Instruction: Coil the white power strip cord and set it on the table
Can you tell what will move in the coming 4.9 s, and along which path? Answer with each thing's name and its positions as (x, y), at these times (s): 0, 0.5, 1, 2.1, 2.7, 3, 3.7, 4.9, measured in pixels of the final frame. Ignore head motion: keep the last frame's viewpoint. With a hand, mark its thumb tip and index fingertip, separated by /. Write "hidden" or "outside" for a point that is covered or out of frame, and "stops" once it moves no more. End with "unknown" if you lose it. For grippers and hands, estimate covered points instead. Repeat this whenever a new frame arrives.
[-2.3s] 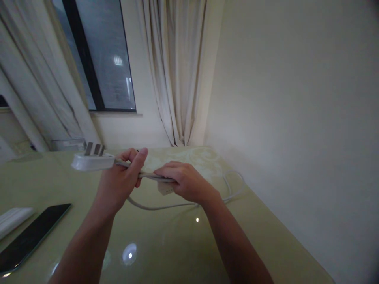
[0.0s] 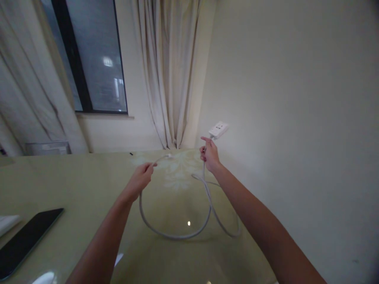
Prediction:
white power strip with cord: (219, 130) (216, 144) (196, 144) (144, 147) (127, 157) (102, 148) (112, 152) outside
left hand: (158, 166)/(157, 167) (84, 164)/(79, 169) (118, 145)/(135, 155) (171, 164)/(164, 150) (165, 156)/(163, 156) (154, 149)/(151, 151) (142, 150)/(142, 152) (67, 147)/(72, 157)
right hand: (205, 139)/(200, 139) (231, 152)/(227, 151) (205, 147)/(202, 149) (170, 150)/(166, 157) (169, 150)/(171, 148) (162, 171)/(153, 162) (175, 158)/(164, 153) (204, 152)/(202, 155)

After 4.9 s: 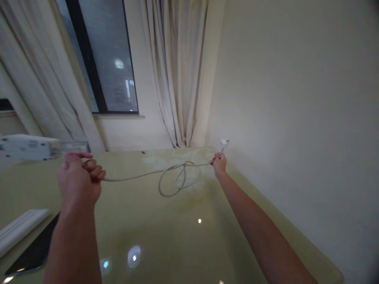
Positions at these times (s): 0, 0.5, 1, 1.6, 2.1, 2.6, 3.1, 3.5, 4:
white power strip with cord: (30, 148) (92, 135) (132, 130) (197, 151) (187, 153) (172, 167) (159, 186) (150, 191) (164, 200)
right hand: (217, 151)/(215, 155) (205, 146)/(202, 154) (171, 160)/(168, 161) (176, 153)/(173, 157) (180, 151)/(182, 152) unknown

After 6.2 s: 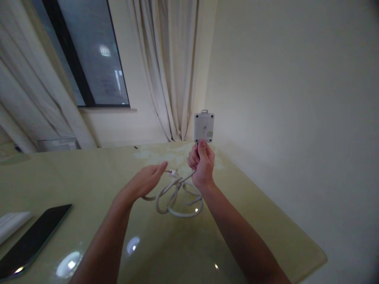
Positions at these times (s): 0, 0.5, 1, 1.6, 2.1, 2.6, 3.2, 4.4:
white power strip with cord: (204, 127) (209, 127) (205, 130) (207, 132) (205, 141) (200, 161) (199, 165) (200, 174)
left hand: (168, 163)/(163, 180) (173, 170)/(173, 191) unknown
right hand: (203, 138)/(198, 152) (209, 138)/(200, 151) (205, 140)/(196, 151) (206, 141)/(197, 151) (179, 152)/(188, 148) (169, 165)/(172, 156) (167, 173)/(167, 154) (164, 175)/(164, 172)

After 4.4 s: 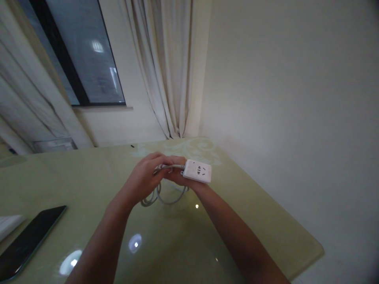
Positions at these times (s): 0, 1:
white power strip with cord: (197, 171) (189, 225)
right hand: (161, 173)/(161, 170) (167, 155)/(171, 151)

